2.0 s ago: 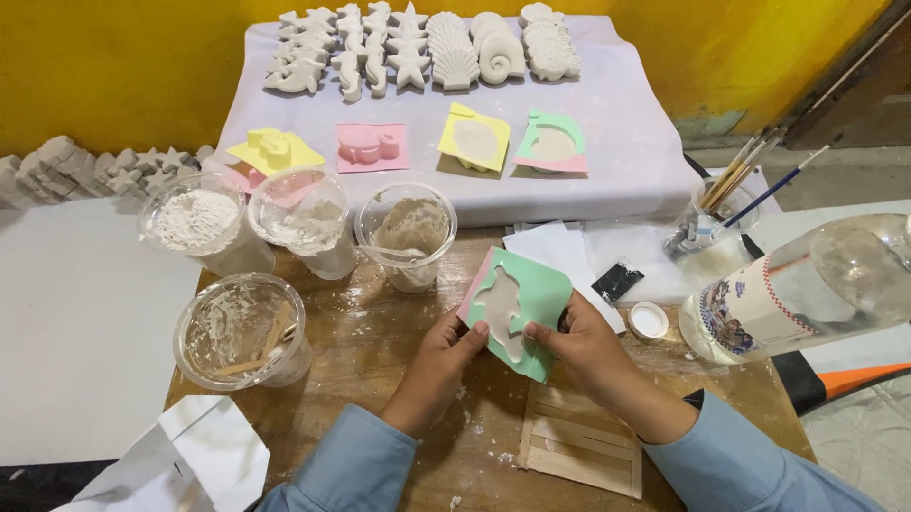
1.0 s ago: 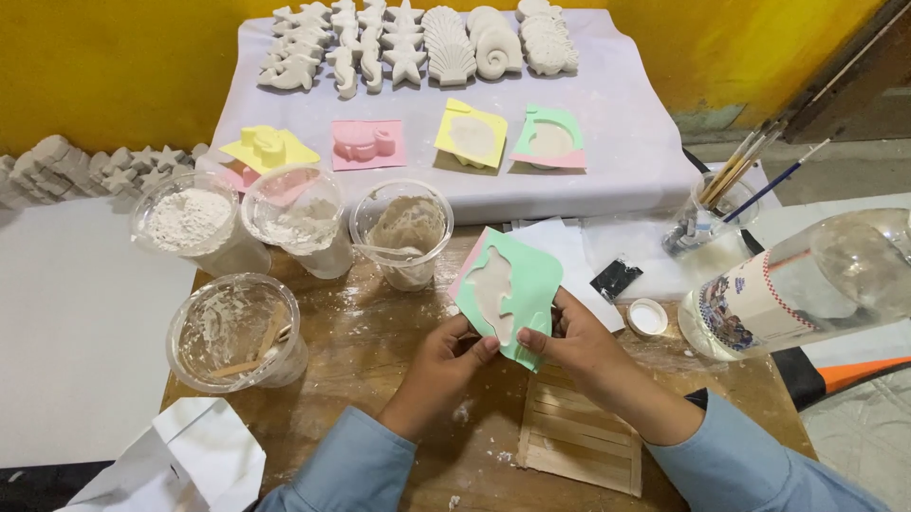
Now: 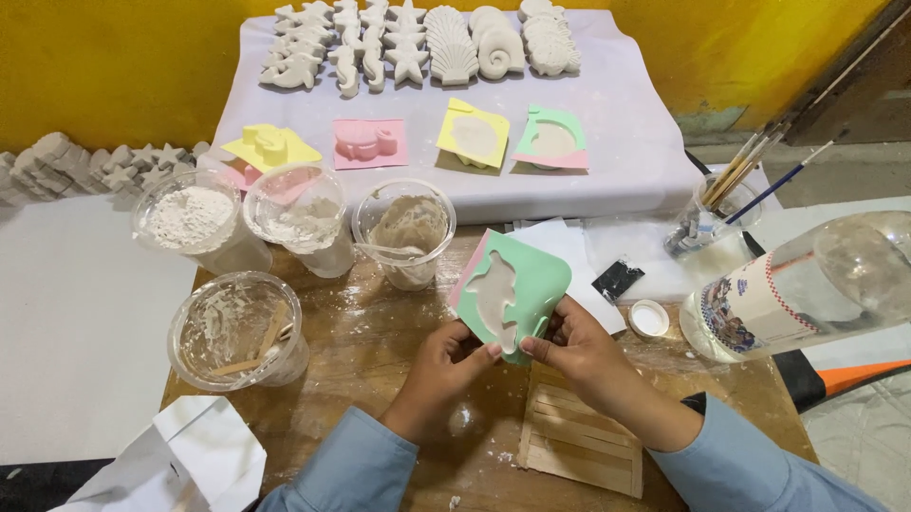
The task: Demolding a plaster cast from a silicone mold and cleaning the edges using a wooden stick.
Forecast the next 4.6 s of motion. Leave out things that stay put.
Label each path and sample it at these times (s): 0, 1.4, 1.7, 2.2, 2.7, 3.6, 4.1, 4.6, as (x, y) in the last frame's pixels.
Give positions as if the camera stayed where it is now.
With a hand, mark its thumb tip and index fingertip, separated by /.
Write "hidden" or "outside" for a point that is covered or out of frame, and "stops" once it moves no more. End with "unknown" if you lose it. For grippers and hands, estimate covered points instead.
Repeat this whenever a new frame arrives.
green and pink silicone dolphin mold: (512, 292) (509, 332) (511, 332) (508, 331) (507, 333) (517, 323) (514, 351) (510, 381)
white plaster dolphin cast: (492, 296) (488, 332) (488, 332) (487, 330) (485, 329) (502, 323) (503, 350) (496, 368)
left hand: (501, 346)/(504, 336) (501, 342)/(498, 316) (501, 342)/(497, 321) (500, 339)/(498, 318) (500, 339)/(498, 318) (466, 316)/(464, 332) (473, 326)/(471, 340) (483, 331)/(477, 345)
right hand: (522, 341)/(520, 309) (517, 351)/(525, 350) (518, 350)/(521, 348) (518, 344)/(519, 345) (520, 346)/(524, 348) (539, 301)/(534, 303) (539, 308)/(533, 324) (532, 322)/(528, 325)

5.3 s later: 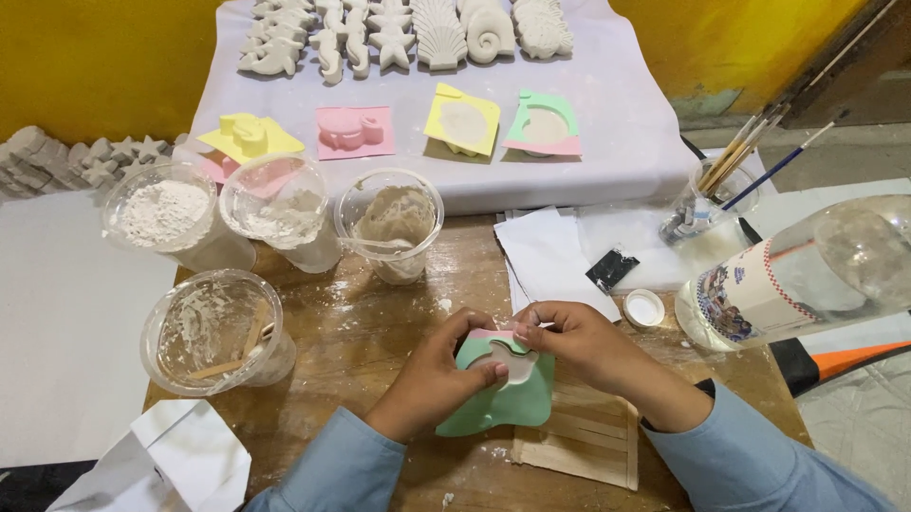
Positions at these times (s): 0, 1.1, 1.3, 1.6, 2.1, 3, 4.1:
green and pink silicone dolphin mold: (500, 383) (510, 332) (505, 335) (498, 340) (494, 341) (490, 349) (492, 366)
white plaster dolphin cast: (503, 364) (501, 326) (495, 329) (490, 331) (487, 333) (483, 339) (472, 353)
left hand: (503, 368)/(494, 338) (470, 321)/(478, 329) (458, 314)/(472, 304) (452, 311)/(453, 328) (448, 313)/(449, 326) (443, 311)/(443, 331) (448, 323)/(458, 332)
right hand: (517, 329)/(521, 345) (542, 292)/(537, 310) (536, 293)/(527, 309) (531, 298)/(529, 317) (532, 299)/(532, 316) (529, 309)/(529, 320) (518, 329)/(511, 337)

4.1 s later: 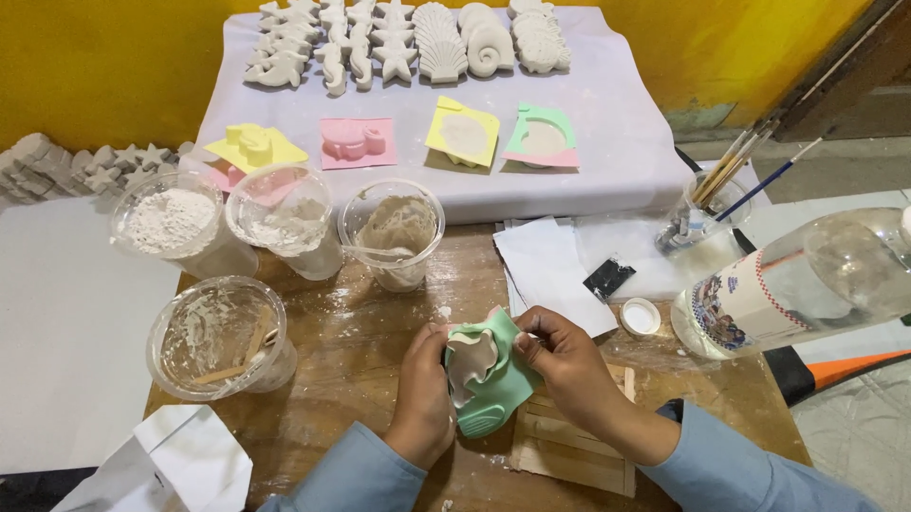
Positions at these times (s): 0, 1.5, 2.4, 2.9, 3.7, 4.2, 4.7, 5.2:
green and pink silicone dolphin mold: (490, 373) (479, 362) (491, 341) (493, 343) (480, 326) (481, 329) (486, 317) (500, 339)
white plaster dolphin cast: (470, 360) (457, 347) (470, 328) (472, 332) (458, 323) (460, 325) (471, 316) (489, 328)
left hand: (447, 330)/(456, 339) (435, 325)/(449, 321) (469, 326)/(445, 317) (473, 334)/(451, 316) (452, 320)/(433, 309) (456, 325)/(434, 310) (459, 328)/(446, 314) (459, 328)/(468, 343)
right hand: (515, 336)/(509, 345) (511, 332)/(508, 351) (493, 351)/(489, 332) (495, 354)/(490, 338) (489, 360)/(487, 346) (494, 356)/(488, 341) (503, 346)/(497, 338) (544, 314)/(542, 250)

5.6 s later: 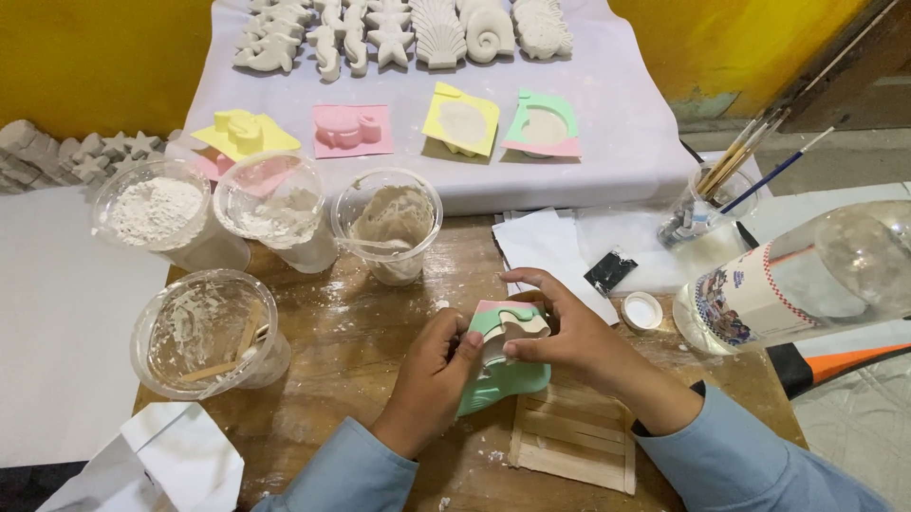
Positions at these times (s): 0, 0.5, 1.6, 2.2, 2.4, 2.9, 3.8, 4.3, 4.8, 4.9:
green and pink silicone dolphin mold: (504, 356) (511, 317) (499, 338) (494, 348) (495, 347) (492, 372) (485, 355) (480, 358) (481, 363) (480, 366)
white plaster dolphin cast: (507, 337) (508, 304) (501, 324) (496, 335) (495, 340) (505, 369) (498, 374) (492, 373) (493, 367) (489, 366)
left hand: (477, 330)/(471, 353) (464, 324)/(463, 327) (442, 325)/(445, 334) (452, 329)/(440, 339) (457, 328)/(450, 333) (449, 329)/(462, 344) (459, 324)/(459, 336) (463, 313)/(462, 325) stops
right hand: (503, 351)/(502, 281) (523, 306)/(524, 268) (524, 322)/(521, 281) (517, 340)/(513, 292) (512, 354)/(522, 297) (514, 381)/(510, 300) (506, 391)/(494, 329) (499, 387)/(495, 356) (497, 382)/(495, 351) (502, 376)/(500, 347)

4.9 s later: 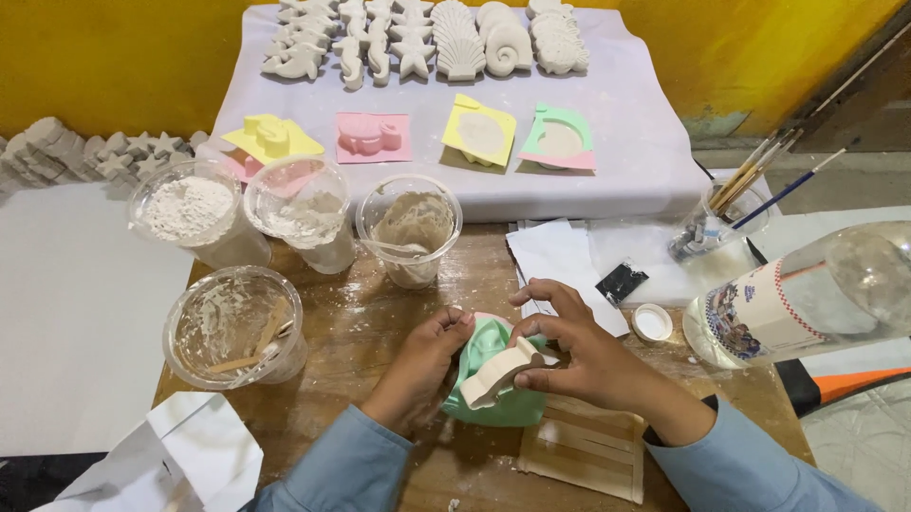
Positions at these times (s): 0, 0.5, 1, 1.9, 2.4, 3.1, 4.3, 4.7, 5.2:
green and pink silicone dolphin mold: (494, 371) (514, 310) (488, 333) (493, 339) (496, 367) (485, 353) (526, 315) (519, 333) (518, 334)
white plaster dolphin cast: (504, 371) (540, 283) (515, 319) (539, 309) (537, 319) (518, 361) (479, 324) stops
left hand: (474, 318)/(473, 332) (489, 343)/(495, 311) (496, 348)/(500, 328) (488, 336)/(477, 311) (474, 334)/(469, 295) (517, 397)/(511, 359) (479, 356)/(480, 312) stops
right hand: (516, 382)/(514, 353) (557, 290)/(550, 308) (531, 331)/(520, 321) (555, 313)/(535, 309) (543, 338)/(555, 303) (544, 350)/(539, 361) (557, 290)/(556, 305) (536, 317)/(539, 314) (515, 333)/(506, 311)

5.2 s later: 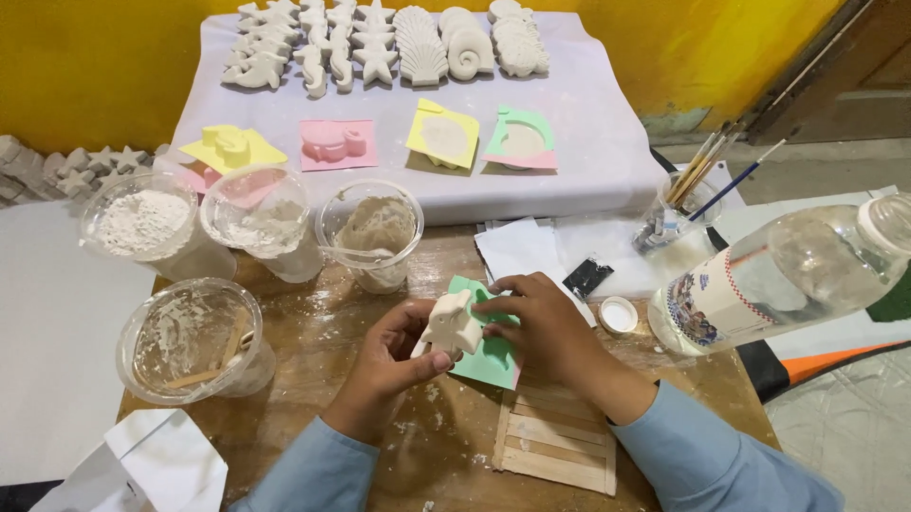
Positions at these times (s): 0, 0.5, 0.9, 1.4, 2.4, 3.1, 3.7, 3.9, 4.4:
green and pink silicone dolphin mold: (487, 334) (490, 309) (436, 100) (292, 111) (312, 138) stops
white plaster dolphin cast: (451, 326) (484, 375) (476, 405) (490, 415) (496, 378) (516, 354) (433, 296) (399, 282) (432, 314)
white folded paper tray: (141, 472) (141, 472) (141, 472) (141, 472) (141, 472) outside (459, 432) (509, 371) (496, 375)
wooden craft stick: hidden hidden hidden hidden outside outside (470, 478) (500, 415) (496, 423)
left hand: (450, 359)/(452, 314) (473, 406)/(481, 369) (457, 433)/(472, 401) (462, 436)/(488, 411) (486, 410)/(490, 381) (493, 385)/(488, 358) (435, 317)/(426, 297) (404, 302)/(394, 281) (421, 348)/(435, 305)
right hand: (487, 333)/(476, 312) (504, 310)/(504, 304) (469, 87)/(463, 61) (333, 110)/(317, 110) outside (191, 509)/(183, 490) (558, 432)/(555, 416) (586, 394)/(584, 383) (572, 381)/(508, 380)

